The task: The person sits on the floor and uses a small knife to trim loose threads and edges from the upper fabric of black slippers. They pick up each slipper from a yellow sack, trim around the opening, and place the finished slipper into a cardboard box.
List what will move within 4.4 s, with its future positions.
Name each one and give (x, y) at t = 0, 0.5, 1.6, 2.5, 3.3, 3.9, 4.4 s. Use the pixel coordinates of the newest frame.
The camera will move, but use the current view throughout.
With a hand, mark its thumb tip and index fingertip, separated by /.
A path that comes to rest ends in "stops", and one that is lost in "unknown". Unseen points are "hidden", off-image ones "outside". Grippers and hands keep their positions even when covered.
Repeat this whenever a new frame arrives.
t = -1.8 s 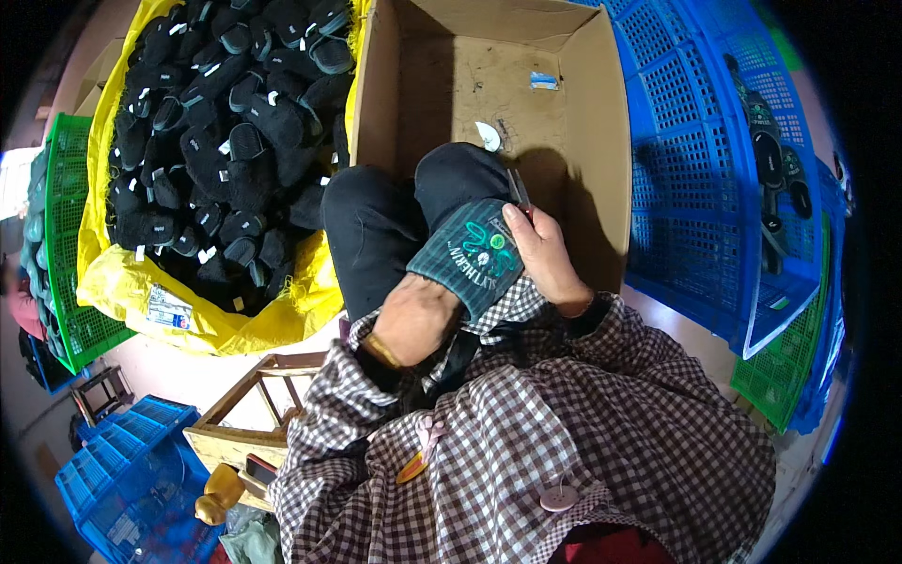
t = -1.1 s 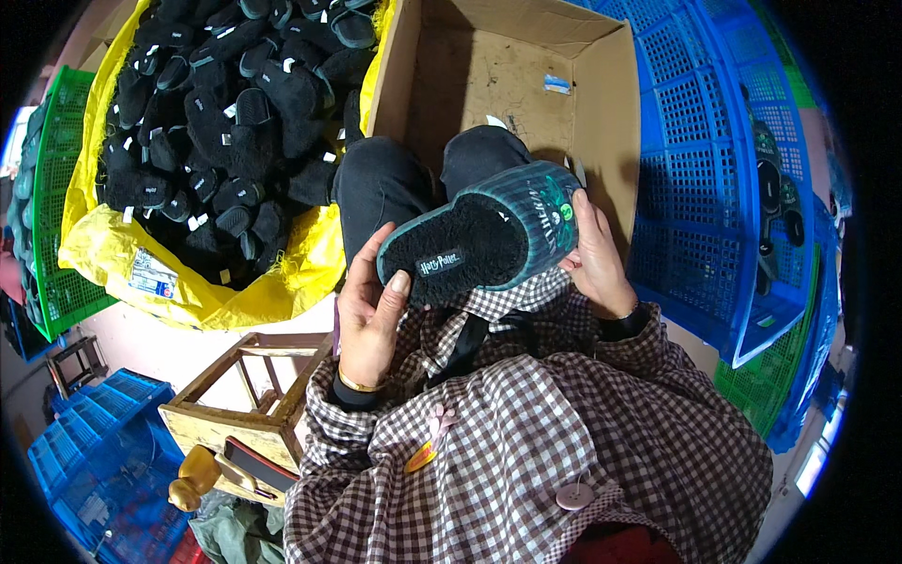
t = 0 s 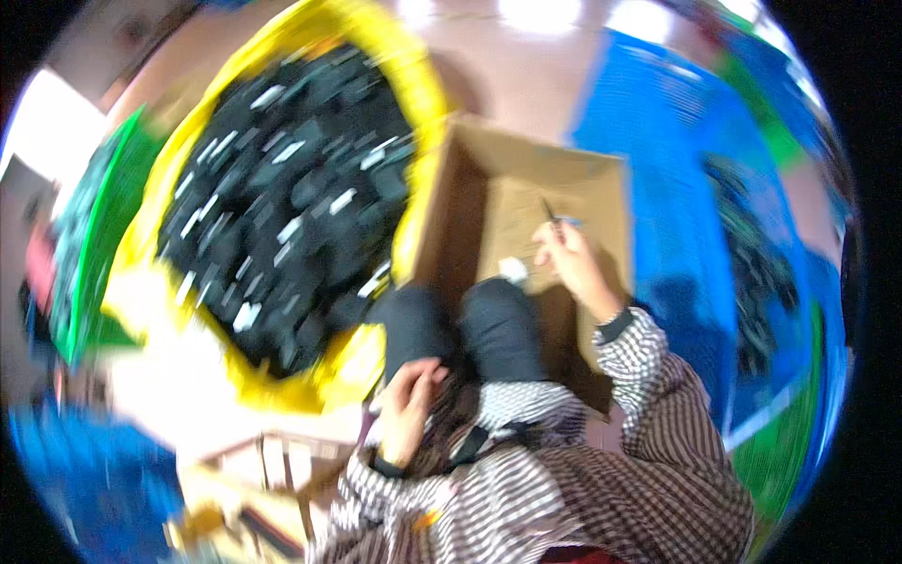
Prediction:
green plaid slipper with black fleece lining: hidden hidden hidden hidden hidden (292, 333) (435, 388)
small metal thread snips: (552, 219) (463, 225) (475, 210) (483, 209) (511, 220) (499, 228) (503, 329)
smartphone in a red case: (271, 533) (261, 549) (260, 539) stops
left hand: (429, 372)/(436, 365) (300, 527)/(275, 528) (288, 527)/(260, 544) (356, 449)/(338, 440) (324, 311)/(289, 303) (290, 361)/(278, 347) (373, 454)/(365, 417)
right hand: (544, 228)/(537, 240) (466, 239)/(471, 246) (477, 223)/(485, 227) (483, 224)/(492, 230) (498, 233)/(501, 247) (486, 243)/(489, 256) (481, 378)/(469, 333)

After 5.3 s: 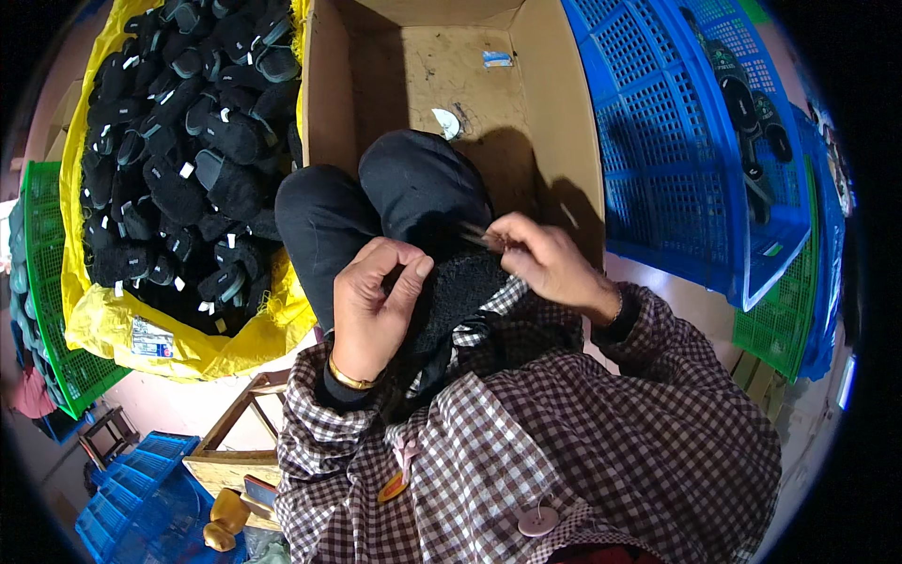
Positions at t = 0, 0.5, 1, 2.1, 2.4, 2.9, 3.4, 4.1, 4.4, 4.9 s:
green plaid slipper with black fleece lining: (448, 299) (444, 297) (444, 284) (375, 255) (450, 217) (443, 214) (413, 243) (369, 234) (380, 261) (378, 256)
small metal thread snips: (483, 238) (463, 253) (485, 227) (455, 114) (514, 125) (508, 201) (454, 279) (382, 209) (402, 222) (406, 212)
left hand: (428, 265)/(422, 266) (423, 248)/(417, 247) (415, 226)/(345, 144) (341, 233)/(385, 214) (442, 184)/(439, 152) (414, 208)/(416, 221) (406, 222)/(400, 219) (392, 269)/(373, 254) (375, 335)/(362, 279) (392, 318)/(368, 289)
right hand: (491, 261)/(490, 237) (472, 259)/(499, 243) (475, 254)/(480, 235) (444, 133)/(441, 148) (487, 183)/(474, 162) (469, 239)/(494, 187) (437, 294)/(443, 247) (387, 274)/(371, 253) (391, 270)/(380, 249) (386, 265)/(380, 240)

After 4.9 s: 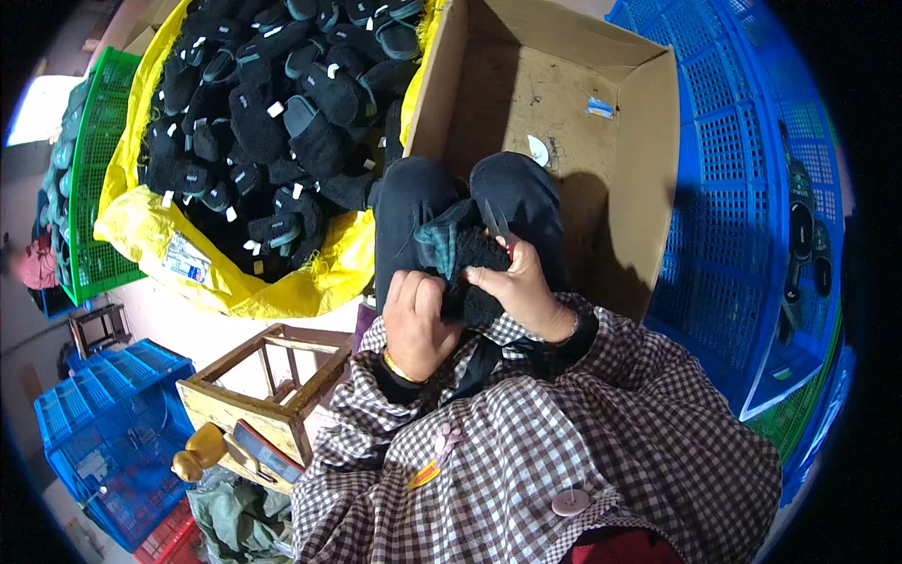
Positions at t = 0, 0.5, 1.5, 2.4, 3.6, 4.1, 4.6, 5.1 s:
green plaid slipper with black fleece lining: (459, 258) (476, 275) (430, 264) (493, 215) (442, 224) (480, 263) (509, 303) (497, 308)
small metal thread snips: (498, 228) (514, 252) (458, 238) (538, 214) (476, 199) (555, 247) (528, 277) (504, 284)
left hand: (450, 317)/(442, 286) (463, 326)/(462, 300) (489, 346)/(482, 336) (485, 229)/(465, 200) (468, 298)/(444, 236) (467, 336)/(456, 273) (470, 333)/(492, 267) (456, 324)/(475, 284)
right hand: (465, 269)/(465, 244) (496, 306)/(504, 258) (427, 300)/(423, 261) (505, 236)/(523, 220) (459, 236)/(456, 205) (511, 268)/(522, 222) (520, 339)/(520, 264) (505, 323)/(511, 270)

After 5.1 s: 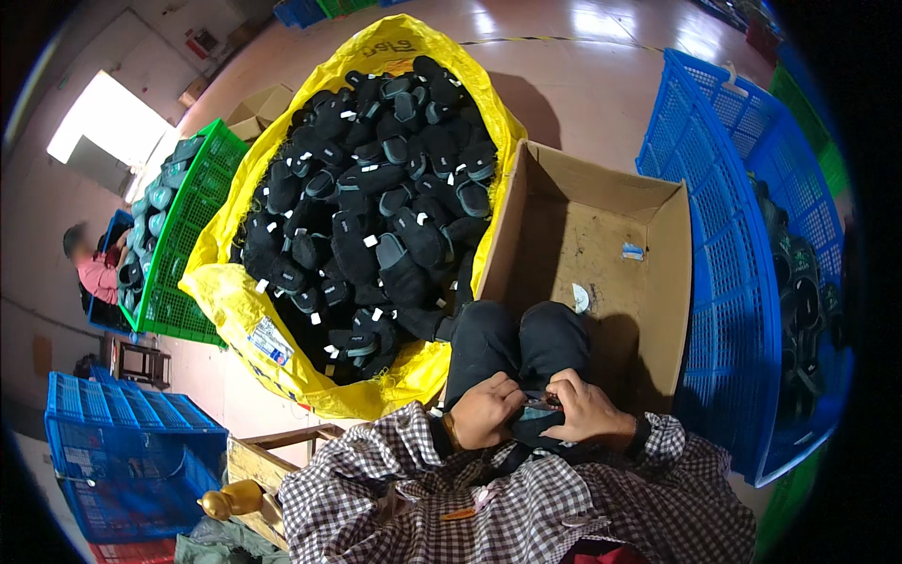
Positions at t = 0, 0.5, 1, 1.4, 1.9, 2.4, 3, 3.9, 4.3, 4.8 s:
green plaid slipper with black fleece lining: (537, 419) (536, 404) (536, 396) (536, 383) (546, 356) (535, 348) (537, 366) (542, 396) stops
small metal thread snips: (544, 400) (545, 381) (548, 371) (559, 356) (576, 340) (554, 370) (561, 402) (581, 339) (584, 335) (588, 338)
left hand: (503, 430)/(521, 399) (507, 425)/(516, 391) (503, 410)/(518, 378) (509, 395)/(516, 363) (528, 361)/(527, 338) (528, 334)/(517, 314) (523, 353)/(523, 333) (542, 420)/(563, 395) (573, 397)/(587, 369) (562, 406)/(579, 380)
right hand: (542, 433)/(550, 389) (545, 413)/(550, 372) (556, 401)/(553, 363) (547, 381)/(560, 349) (551, 346)/(572, 331) (527, 378)/(551, 361) (548, 409)/(559, 395) (582, 347)/(580, 361) stops

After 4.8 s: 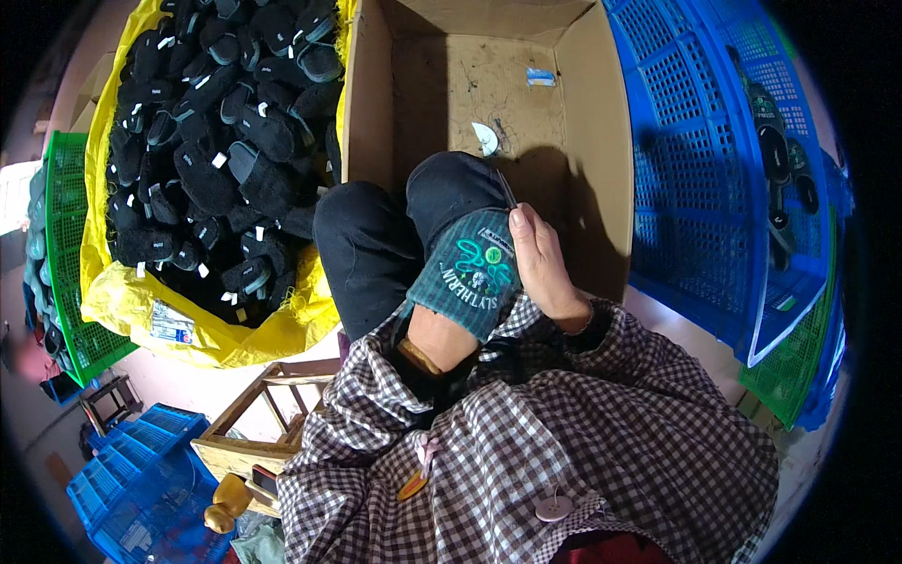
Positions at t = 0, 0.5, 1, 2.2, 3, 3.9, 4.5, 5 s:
green plaid slipper with black fleece lining: (465, 276) (464, 280) (475, 277) (464, 275) (517, 258) hidden hidden hidden
green plaid slipper with black fleece lining: (334, 147) (334, 147) (334, 147) (334, 147) (334, 147) (357, 160) (305, 284) (456, 328)
small metal thread snips: (509, 193) (509, 196) (527, 196) (571, 184) (615, 188) (568, 174) (519, 162) (523, 283)
left hand: (496, 293)/(510, 253) (463, 319)/(489, 279) (518, 258)/(523, 247) (405, 317)/(377, 273) (372, 289)/(381, 256) (377, 192)/(348, 181) (319, 349)/(306, 307) (445, 358)/(435, 294)
right hand: (512, 211)/(507, 224) (507, 216)/(505, 226) (527, 211)/(514, 222) (560, 202)/(547, 217) (614, 207)/(600, 194) (519, 243)/(516, 247) (481, 203)/(473, 158) (505, 328)/(494, 277)

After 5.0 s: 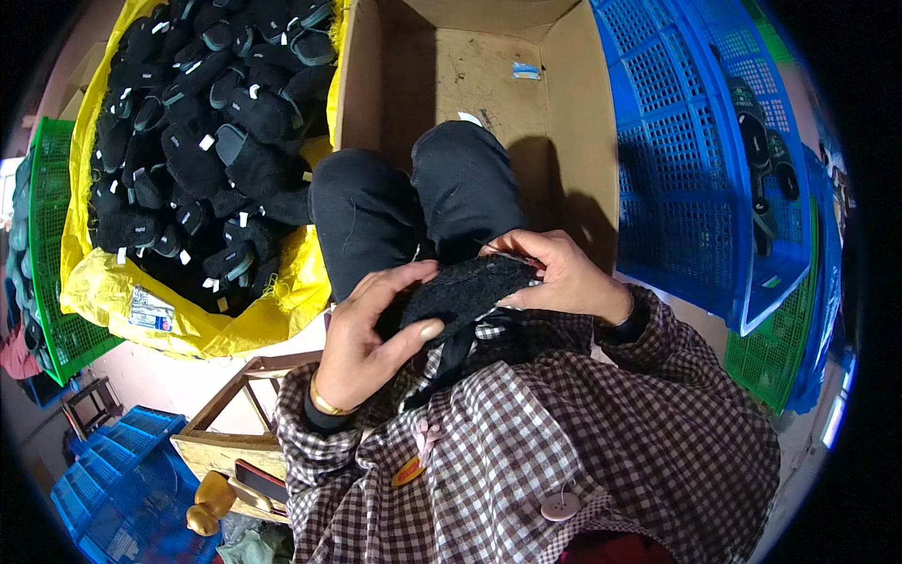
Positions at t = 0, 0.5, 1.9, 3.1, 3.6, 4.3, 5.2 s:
green plaid slipper with black fleece lining: (454, 293) (475, 298) (468, 302) (472, 300) (475, 302) (461, 283) (465, 255)
small metal thread snips: (516, 258) (517, 268) (509, 269) (513, 257) (506, 260) (512, 177) (547, 129)
left hand: (438, 334)/(427, 265) (453, 271)/(462, 260) (476, 291)/(473, 255) (449, 226)/(451, 230) (447, 225)/(451, 230) (463, 273)/(445, 229) (444, 190)/(456, 187)
right hand: (498, 304)/(486, 252) (498, 312)/(491, 266) (501, 318)/(496, 272) (523, 265)/(538, 260) (510, 263)/(534, 267) (502, 204)/(500, 214) (529, 156)/(521, 152)

